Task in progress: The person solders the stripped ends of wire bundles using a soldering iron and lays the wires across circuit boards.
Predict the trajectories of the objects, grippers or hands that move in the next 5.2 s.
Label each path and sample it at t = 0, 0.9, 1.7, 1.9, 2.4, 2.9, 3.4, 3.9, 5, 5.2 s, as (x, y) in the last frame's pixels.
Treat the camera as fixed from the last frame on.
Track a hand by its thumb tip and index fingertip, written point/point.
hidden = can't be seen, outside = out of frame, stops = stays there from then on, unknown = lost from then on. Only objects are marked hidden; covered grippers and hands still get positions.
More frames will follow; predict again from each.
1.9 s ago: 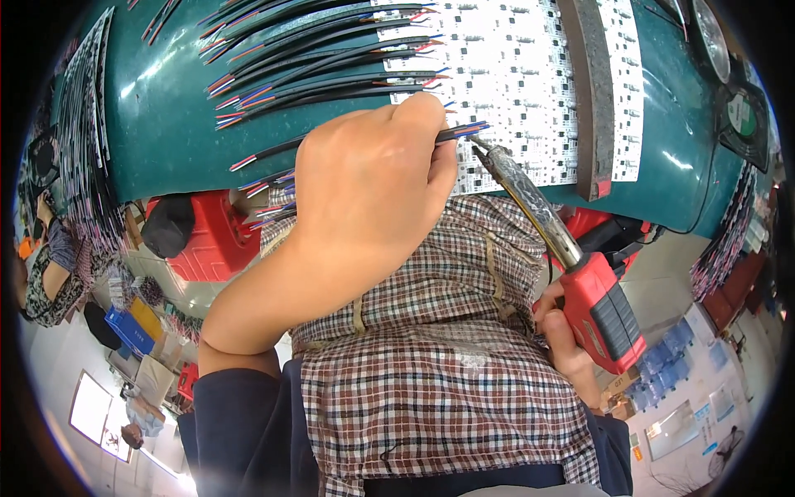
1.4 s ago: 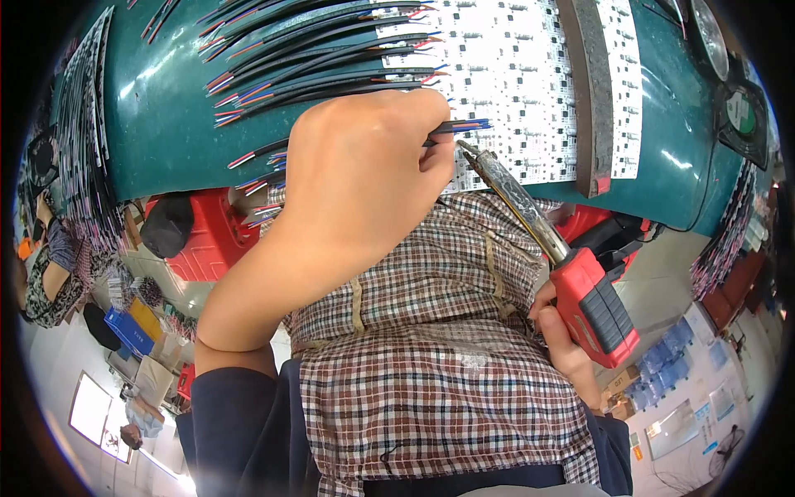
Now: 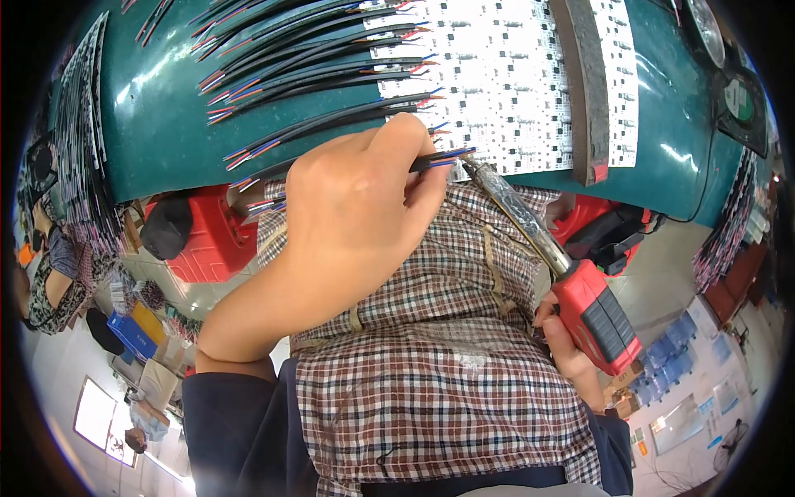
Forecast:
red soldering gun: (580, 288) (581, 290) (592, 293) (601, 284) (615, 270) (619, 254) (617, 249) (617, 248) (700, 226) (727, 194)
small bunch of black wires with blue and red tips: (425, 162) (438, 156) (449, 162) (445, 160) outside hidden hidden hidden hidden hidden
left hand: (433, 163)/(414, 160) (433, 168)/(416, 159) (437, 168)/(421, 163) (435, 173)/(424, 165) outside unknown
right hand: (532, 324)/(541, 303) (531, 329)/(539, 309) (540, 324)/(549, 305) (551, 314)/(555, 303) (572, 297)/(569, 287) (569, 287)/(570, 280) (569, 285)/(567, 280) (567, 284)/(569, 272) (645, 266)/(648, 227) (672, 233)/(666, 199)

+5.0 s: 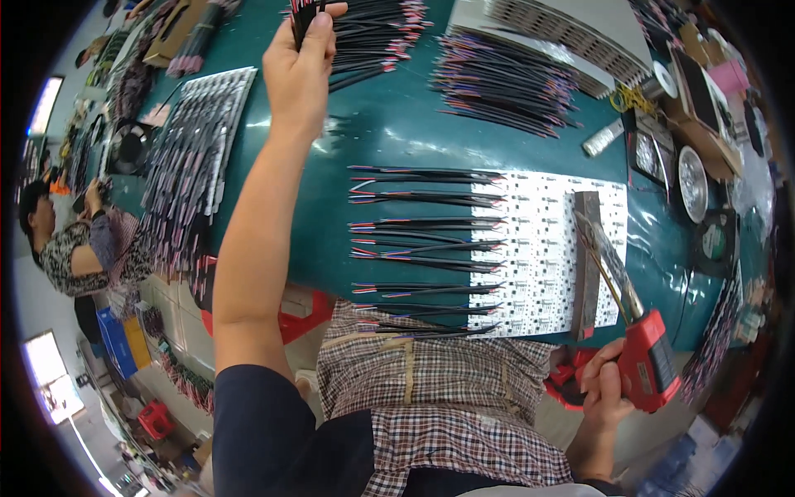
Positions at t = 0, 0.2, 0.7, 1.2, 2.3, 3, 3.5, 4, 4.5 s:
red soldering gun: (642, 335) (661, 310) (648, 273) (632, 255) (638, 252) (639, 255) (636, 257) (641, 265) (635, 269)
bundle of black wires with red and white tips: (306, 17) (399, 43) (461, 177) (457, 179) (464, 182) (463, 181) (462, 178) (461, 175) (462, 171)
left hand: (318, 18)/(332, 9) (437, 37)/(428, 45) (509, 183)/(503, 165) (504, 181)/(494, 162) (504, 183)/(495, 168) (509, 182)/(498, 166) (513, 180)/(497, 165) stops
right hand: (603, 366)/(607, 344) (618, 342)/(619, 324) (616, 310)/(615, 297) (605, 292)/(603, 285) (605, 298)/(610, 277) (616, 293)/(615, 284) (603, 304)/(609, 283) (611, 303)/(616, 285) (607, 306)/(610, 289)

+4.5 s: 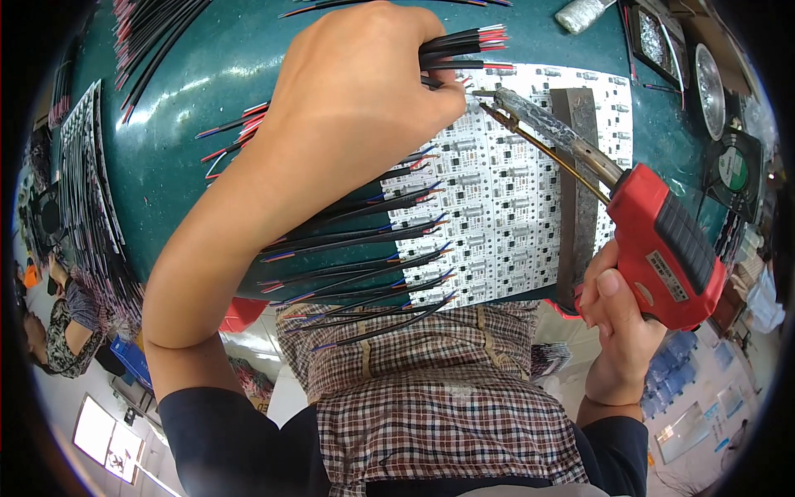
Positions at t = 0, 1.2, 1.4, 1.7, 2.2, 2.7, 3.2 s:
red soldering gun: (646, 209) (670, 235) (670, 237) (649, 233) (633, 222) (644, 226) (636, 222)
bundle of black wires with red and white tips: (363, 84) (380, 5) (398, 19) (364, 122) stops
left hand: (451, 83)/(419, 67) outside/(411, 20) (438, 34)/(415, 38) (454, 107)/(421, 94) (450, 115)/(422, 96) stops
right hand: (606, 264)/(609, 226) (621, 284)/(617, 271) (622, 284)/(619, 272) (603, 286)/(603, 255) (592, 277)/(592, 254) (599, 279)/(602, 245) (595, 275)/(592, 260)

